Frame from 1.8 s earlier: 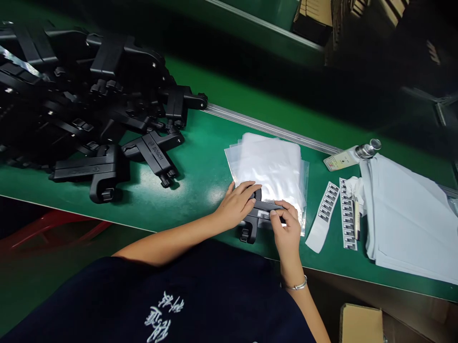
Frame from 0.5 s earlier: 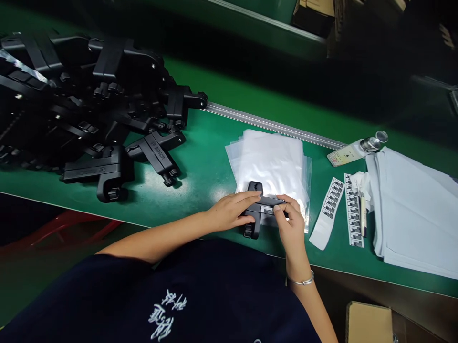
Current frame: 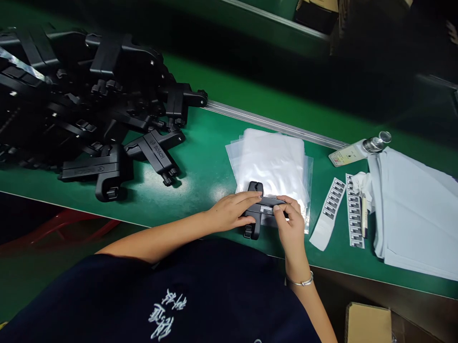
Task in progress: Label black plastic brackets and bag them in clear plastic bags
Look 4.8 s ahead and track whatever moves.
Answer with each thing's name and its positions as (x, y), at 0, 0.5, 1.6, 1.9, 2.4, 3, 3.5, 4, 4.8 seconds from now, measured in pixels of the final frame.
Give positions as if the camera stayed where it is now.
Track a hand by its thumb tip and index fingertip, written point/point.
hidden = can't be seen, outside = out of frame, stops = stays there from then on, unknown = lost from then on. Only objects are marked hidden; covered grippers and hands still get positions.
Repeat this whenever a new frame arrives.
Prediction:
black plastic bracket: (260, 206) (261, 207) (262, 210) (285, 222) (315, 250) (325, 235) (321, 235) (314, 233) (242, 233)
clear plastic bag: hidden hidden (271, 179) (272, 181) (271, 186) (237, 168) (212, 169) (206, 160) (208, 174)
small barcode label: (267, 210) (267, 210) (268, 212) (296, 231) hidden hidden hidden hidden (248, 233)
left hand: (253, 219)/(262, 200) (253, 219)/(264, 210) (235, 199)/(242, 187) (258, 192)/(258, 194) (273, 193)/(271, 196) (243, 181)/(242, 171) (235, 202)/(230, 197) (227, 181)/(222, 184) (232, 193)/(238, 190)
right hand: (276, 207)/(273, 215) (276, 207)/(273, 214) (273, 221)/(277, 198) (292, 232)/(301, 219) (314, 256)/(330, 244) (339, 250)/(316, 236) (336, 250)/(312, 234) (330, 251)/(310, 233) (254, 243)/(256, 223)

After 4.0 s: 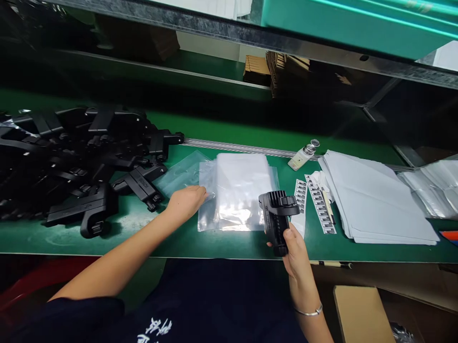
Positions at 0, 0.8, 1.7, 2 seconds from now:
black plastic bracket: (277, 219) (222, 235) (228, 197) hidden
clear plastic bag: (185, 181) (188, 192) (195, 197) (245, 220)
left hand: (204, 195)/(201, 199) (210, 204)/(216, 201) (248, 223)/(259, 219) (278, 283)/(295, 280)
right hand: (287, 227)/(276, 222) (233, 241)/(233, 225) (237, 218)/(239, 209) unknown

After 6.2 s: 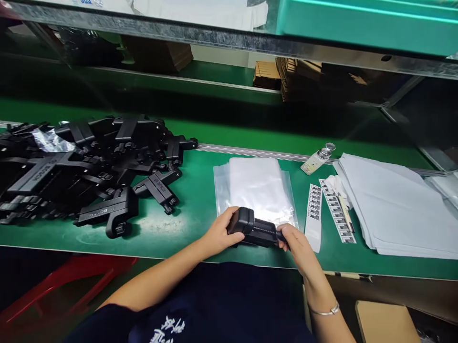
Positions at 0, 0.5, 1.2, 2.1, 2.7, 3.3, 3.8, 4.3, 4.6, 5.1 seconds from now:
black plastic bracket: (254, 229) (269, 241) (245, 230) (249, 235) (248, 229) (250, 225) (252, 223) (251, 222) (247, 211) (271, 229)
left hand: (246, 232)/(244, 212) (246, 251)/(251, 225) (233, 215)/(238, 209) (238, 229)/(241, 208) (242, 219)/(241, 206) (241, 211)/(241, 202) (240, 205)/(243, 201) (230, 198)/(237, 201) (225, 189)/(235, 198) (261, 226)/(264, 194)
right hand: (285, 227)/(275, 231) (278, 245)/(283, 226) (284, 246)/(282, 232) (286, 245)/(286, 235) (288, 234)/(283, 231) (278, 232)/(275, 233) (280, 229)/(277, 226) (279, 227)/(270, 238) (243, 245)/(248, 246) (277, 226)/(270, 214)

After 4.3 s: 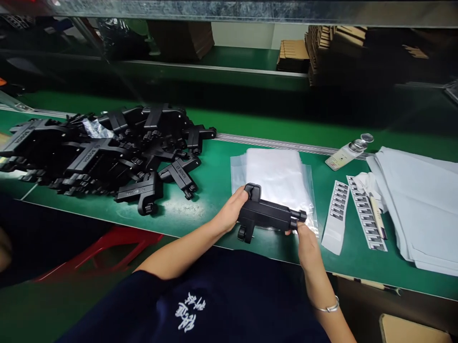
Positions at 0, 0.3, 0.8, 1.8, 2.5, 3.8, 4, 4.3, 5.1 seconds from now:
black plastic bracket: (266, 214) (263, 204) (287, 225) (278, 222) (259, 202) (262, 204) (262, 204) (267, 206) (264, 210)
white label strip, partly used: (336, 216) (336, 216) (336, 216) (336, 216) (336, 220) (323, 241) (327, 237) (331, 223) (331, 223)
small barcode label: hidden hidden hidden hidden hidden (338, 247) (362, 255) (341, 213) (267, 211)
left hand: (247, 188)/(253, 192) (242, 179)/(251, 190) (279, 220)/(283, 188) (258, 199)/(268, 206) (259, 184)/(257, 176) (344, 249)/(339, 246) (341, 248)/(339, 233) (277, 203)/(283, 197) (256, 203)/(264, 194)
right hand: (297, 224)/(286, 233) (257, 237)/(262, 238) (295, 222)/(287, 209) (304, 228)/(298, 223) (334, 236)/(349, 233) (347, 259)/(344, 256) (364, 263)/(358, 256) (344, 228)/(338, 220) (274, 206)/(272, 213)

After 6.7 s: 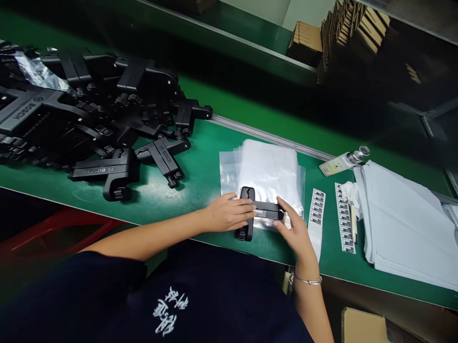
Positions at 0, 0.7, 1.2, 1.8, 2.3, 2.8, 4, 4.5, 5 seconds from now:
black plastic bracket: (256, 210) (254, 210) (291, 225) (304, 232) (305, 228) (252, 233) (254, 209) (270, 205) (264, 204)
clear plastic bag: hidden (258, 184) (255, 188) (255, 186) (237, 175) (233, 176) (214, 184) (235, 183) (284, 237)
small barcode label: (260, 212) (260, 212) hidden hidden hidden (262, 238) (253, 213) (270, 211) hidden
left hand: (247, 223)/(258, 218) (237, 213)/(244, 203) (250, 218)/(247, 213) (239, 179)/(242, 178) (242, 188)/(240, 190) (240, 202)/(243, 206) (238, 218)/(235, 221) (263, 214)/(259, 216) (307, 283)/(316, 281)
right hand: (273, 218)/(275, 200) (272, 218)/(271, 200) (296, 239)/(307, 228) (309, 251)/(316, 237) (318, 249)/(299, 235) (274, 252)/(273, 233) (262, 227)/(267, 215) (271, 225)/(279, 216) (279, 233)/(274, 218)

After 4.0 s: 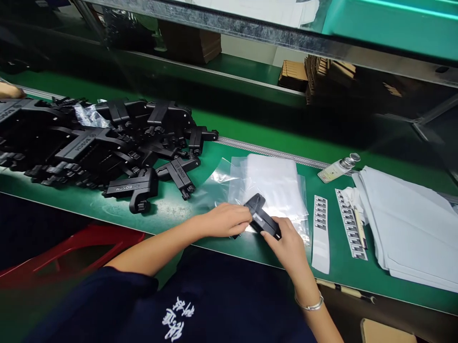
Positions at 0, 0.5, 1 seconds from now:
black plastic bracket: (258, 216) (275, 212) (271, 210)
clear plastic bag: (222, 193) (240, 191) (286, 236)
small barcode label: (258, 219) (273, 216) hidden
left hand: (244, 222)/(242, 226) (266, 216)/(263, 220) (308, 273)/(317, 272)
right hand: (266, 231)/(271, 220) (275, 229)/(282, 220) (282, 234)/(276, 219)

